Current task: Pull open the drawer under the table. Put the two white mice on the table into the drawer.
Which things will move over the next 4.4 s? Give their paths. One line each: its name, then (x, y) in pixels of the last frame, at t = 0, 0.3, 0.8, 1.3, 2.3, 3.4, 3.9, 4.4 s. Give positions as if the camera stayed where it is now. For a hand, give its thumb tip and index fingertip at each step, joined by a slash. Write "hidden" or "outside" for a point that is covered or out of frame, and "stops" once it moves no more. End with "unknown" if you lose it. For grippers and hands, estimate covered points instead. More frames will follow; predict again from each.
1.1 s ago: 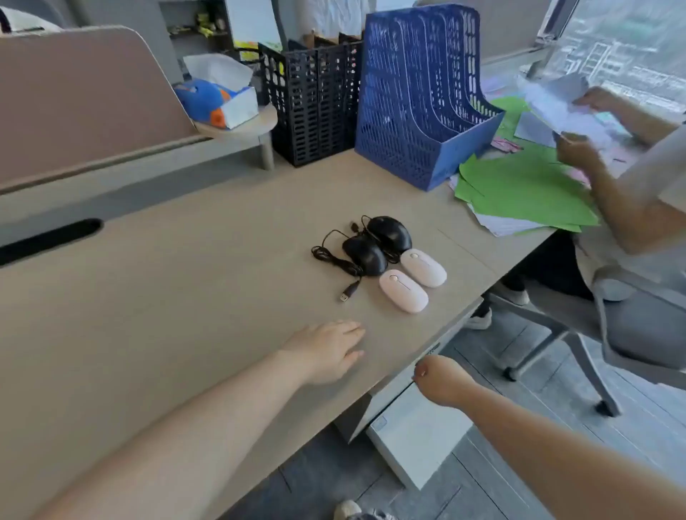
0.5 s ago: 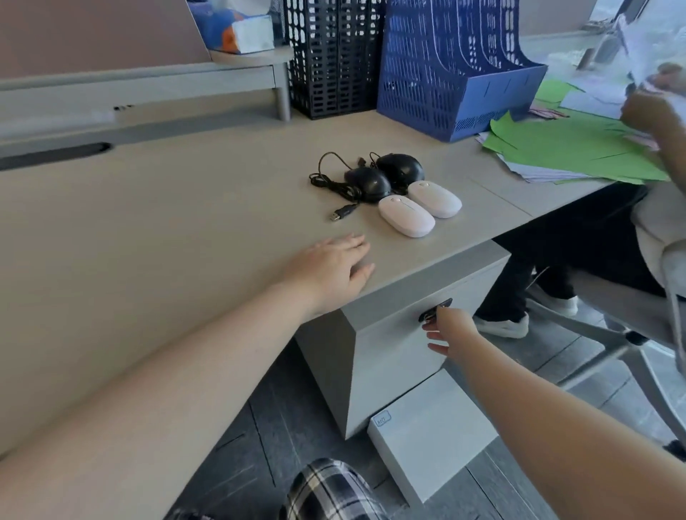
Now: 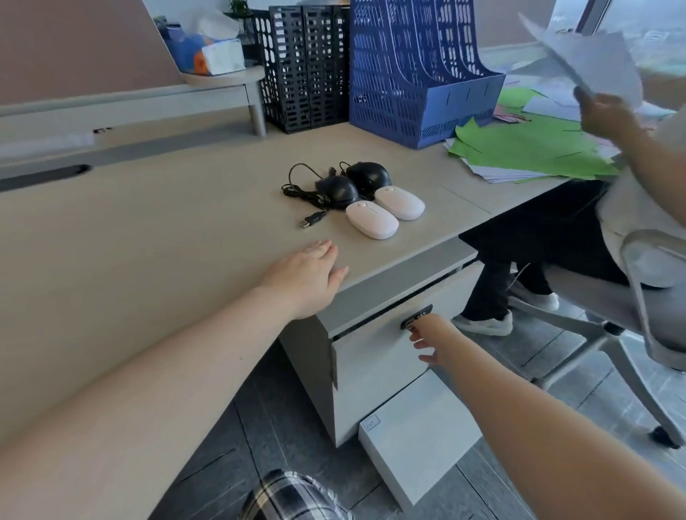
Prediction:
light wooden drawer: (402, 327) (407, 343) (424, 357) (448, 390) (449, 374) stops
white wireless mouse: (372, 220) (372, 220) (372, 220) (372, 220) (375, 217) (425, 341) (406, 356) (406, 357)
white wireless mouse: (399, 203) (399, 203) (399, 203) (399, 203) (396, 199) (454, 314) (421, 336) (424, 339)
left hand: (342, 266)/(333, 241) (345, 275)/(335, 252) (353, 307)/(338, 270) (353, 298)/(338, 285) (396, 226)/(354, 193) (436, 353)/(410, 323) (419, 365)/(394, 332) (415, 346)/(402, 330)
right hand: (414, 328)/(410, 335) (421, 303)/(421, 317) (460, 345)/(477, 369) (520, 387)/(530, 403) (390, 203)/(404, 182) (458, 327)/(471, 302) (419, 348)/(431, 328) (428, 328)/(437, 328)

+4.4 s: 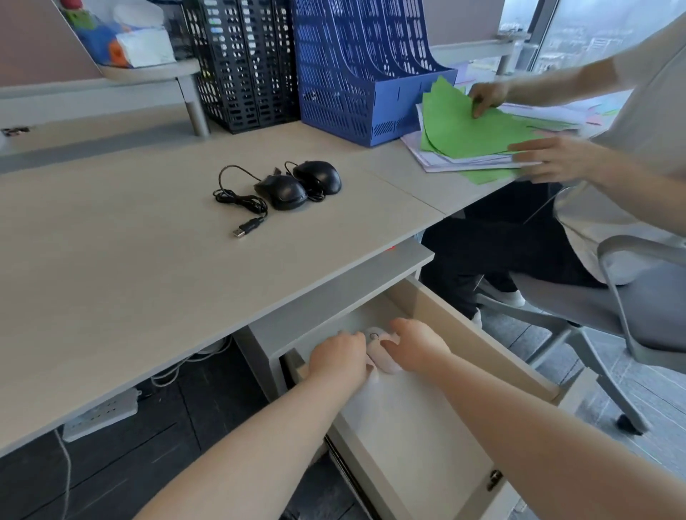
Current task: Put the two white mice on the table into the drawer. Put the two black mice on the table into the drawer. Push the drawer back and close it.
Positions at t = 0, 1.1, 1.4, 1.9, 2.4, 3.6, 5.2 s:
light wooden drawer: (418, 423) (418, 423) (418, 423) (418, 423) (418, 423) (418, 423) (452, 457)
black wired mouse: (282, 191) (278, 187) (273, 189) (267, 210) (383, 312) (397, 419) (410, 448)
black wired mouse: (317, 178) (310, 178) (311, 180) (352, 198) (455, 306) (431, 395) (444, 408)
left hand: (369, 360)/(357, 342) (303, 203)/(299, 185) (300, 203)/(287, 188) (288, 228)/(299, 213) (410, 339)/(414, 314) (426, 450)/(408, 405) (399, 322)/(390, 314)
right hand: (384, 338)/(395, 337) (302, 193)/(309, 153) (301, 195)/(309, 168) (350, 208)/(343, 176) (458, 322)/(442, 288) (430, 425)/(412, 375) (537, 407)/(533, 364)

